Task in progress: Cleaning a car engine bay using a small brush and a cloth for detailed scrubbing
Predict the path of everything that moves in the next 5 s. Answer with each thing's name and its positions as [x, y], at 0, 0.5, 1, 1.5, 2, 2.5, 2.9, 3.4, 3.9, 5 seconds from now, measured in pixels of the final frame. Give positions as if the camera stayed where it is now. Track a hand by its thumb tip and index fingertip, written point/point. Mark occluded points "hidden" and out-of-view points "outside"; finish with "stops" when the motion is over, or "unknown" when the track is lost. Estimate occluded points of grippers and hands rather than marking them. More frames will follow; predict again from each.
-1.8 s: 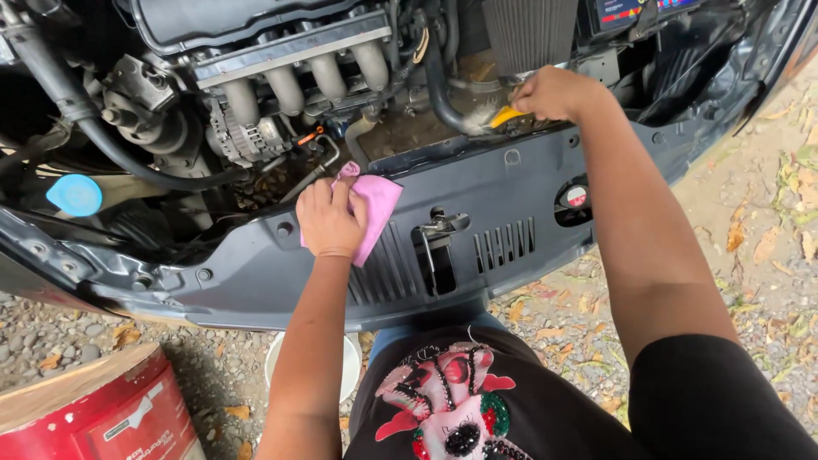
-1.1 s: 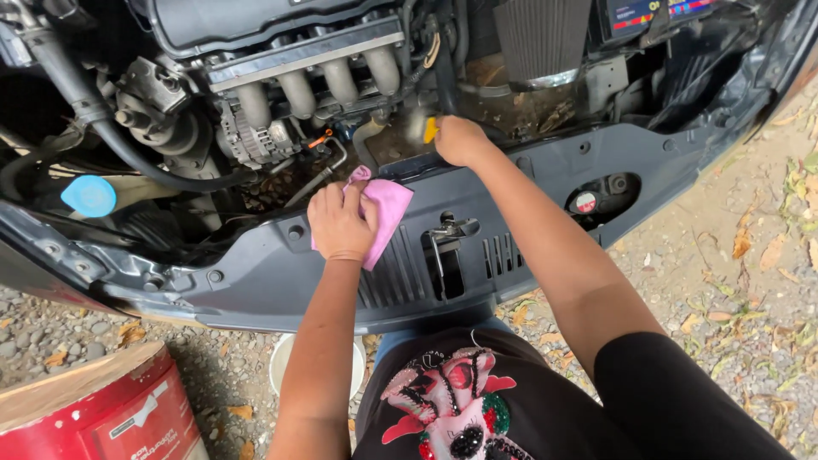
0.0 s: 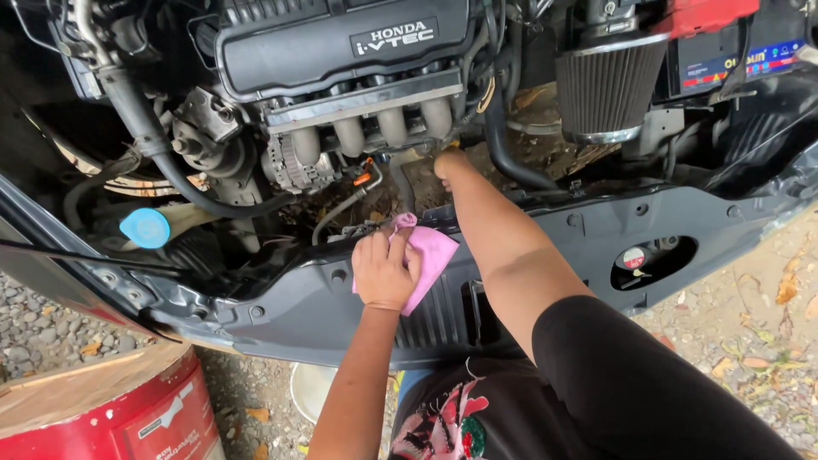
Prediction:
yellow-handled paintbrush: [449, 149] [433, 186] [436, 182] [472, 192] [510, 195] [366, 117] [490, 91] [383, 111] [389, 120] [494, 170]
right hand: [442, 166]/[445, 164] [432, 178]/[437, 189] [451, 213]/[439, 190] [469, 239]/[468, 208] [529, 190]/[515, 195] [382, 129]/[374, 110] [491, 109]/[486, 93] [400, 129]/[392, 113] [414, 148]/[407, 124] [513, 182]/[499, 174]

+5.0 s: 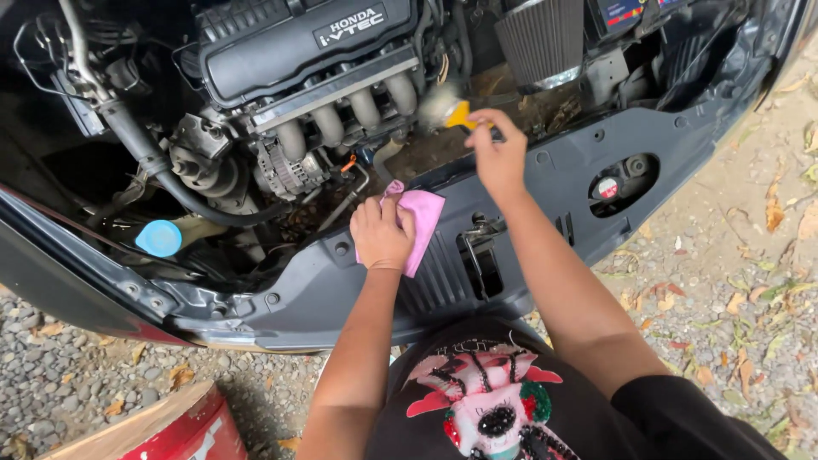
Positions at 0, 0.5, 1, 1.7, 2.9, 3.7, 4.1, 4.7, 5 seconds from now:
yellow-handled paintbrush: [459, 116] [403, 133] [397, 142] [372, 158] [550, 61] [484, 66] [459, 44] [466, 43] [474, 72]
right hand: [478, 124]/[463, 120] [406, 149]/[402, 139] [398, 154]/[396, 150] [377, 172]/[374, 167] [539, 79]/[544, 82] [495, 68]/[492, 63] [472, 49]/[465, 41] [471, 49]/[473, 39] [475, 73]/[476, 64]

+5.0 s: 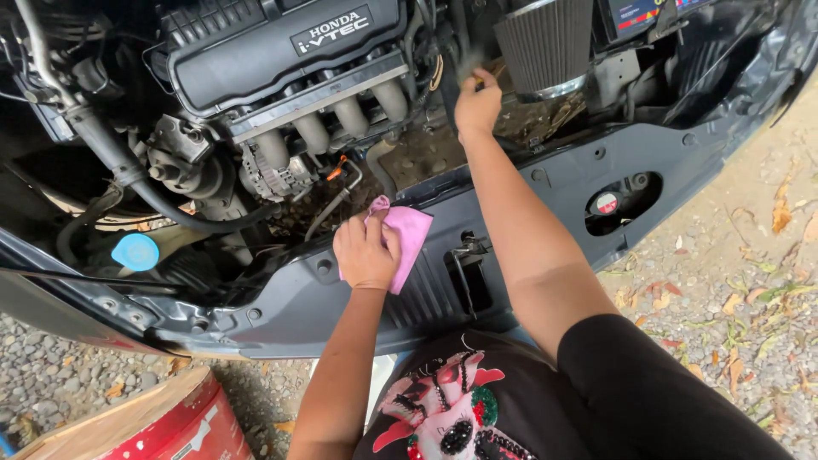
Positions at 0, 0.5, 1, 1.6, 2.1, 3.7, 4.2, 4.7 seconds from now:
yellow-handled paintbrush: [474, 77] [497, 132] [484, 107] [466, 72] [457, 123] [432, 119] [420, 145] hidden
right hand: [475, 79]/[477, 68] [507, 96]/[517, 111] [483, 101]/[491, 119] [463, 82]/[452, 78] [474, 122]/[460, 119] [451, 142]/[429, 128] [407, 164]/[442, 161] [415, 144]/[422, 152]

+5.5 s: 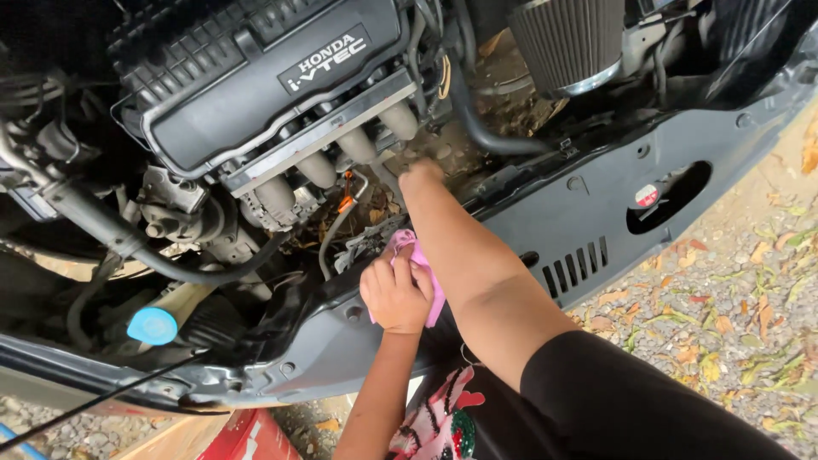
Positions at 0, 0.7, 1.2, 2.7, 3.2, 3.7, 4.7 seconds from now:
yellow-handled paintbrush: hidden [406, 193] [401, 205] [379, 152] [380, 149] [368, 156] [387, 143]
pink cloth: [424, 273] [424, 285] [299, 320] [332, 317] [332, 311] stops
left hand: [409, 265]/[408, 253] [416, 264]/[401, 267] [269, 322]/[261, 326] [313, 306]/[306, 298] stops
right hand: [401, 174]/[414, 173] [417, 207]/[405, 196] [413, 225]/[404, 217] [386, 177]/[383, 173] [396, 181]/[389, 176] [389, 186]/[381, 180] [405, 176]/[396, 172]

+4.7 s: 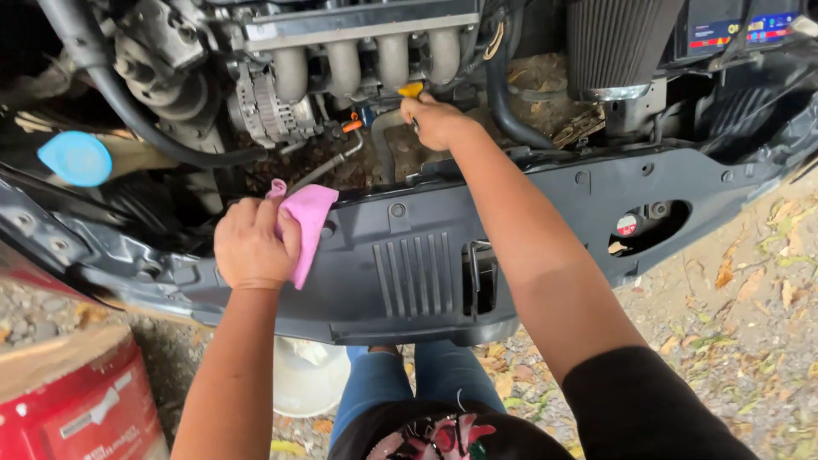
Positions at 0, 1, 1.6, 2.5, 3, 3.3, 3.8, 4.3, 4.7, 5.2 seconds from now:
yellow-handled paintbrush: [412, 91] [419, 101] [394, 105] [375, 109] [402, 114] [425, 102] [424, 93] [411, 83] [414, 94] [397, 112]
right hand: [416, 132]/[409, 124] [428, 98]/[421, 97] [409, 112]/[394, 108] [379, 131]/[377, 134] [398, 122]/[396, 131] [430, 110]/[432, 95] [421, 113]/[424, 93] [399, 122]/[410, 85] [411, 107]/[416, 87] [412, 128]/[396, 108]

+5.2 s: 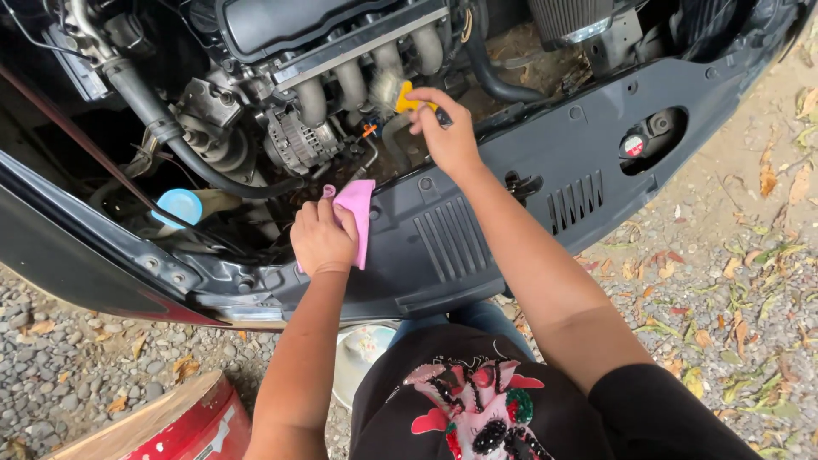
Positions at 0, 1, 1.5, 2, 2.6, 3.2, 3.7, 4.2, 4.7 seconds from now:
yellow-handled paintbrush: [406, 98] [380, 99] [431, 94] [418, 82] [474, 69] [453, 25] [292, 90] [521, 68] [508, 91]
pink cloth: [351, 217] [349, 216] [348, 215] [348, 218] [349, 215] [348, 216] [348, 216] [341, 212] [442, 179]
left hand: [337, 206]/[329, 203] [338, 207]/[329, 205] [336, 206]/[328, 203] [336, 208]/[328, 206] [336, 205]/[328, 203] [335, 208]/[328, 208] [335, 208]/[327, 208] [331, 201]/[323, 203] [459, 159]/[433, 148]
right hand: [421, 108]/[405, 96] [388, 104]/[381, 100] [434, 106]/[430, 91] [423, 89]/[421, 78] [486, 70]/[477, 63] [465, 25]/[454, 20] [306, 109]/[299, 98] [522, 76]/[521, 67] [515, 96]/[511, 87]

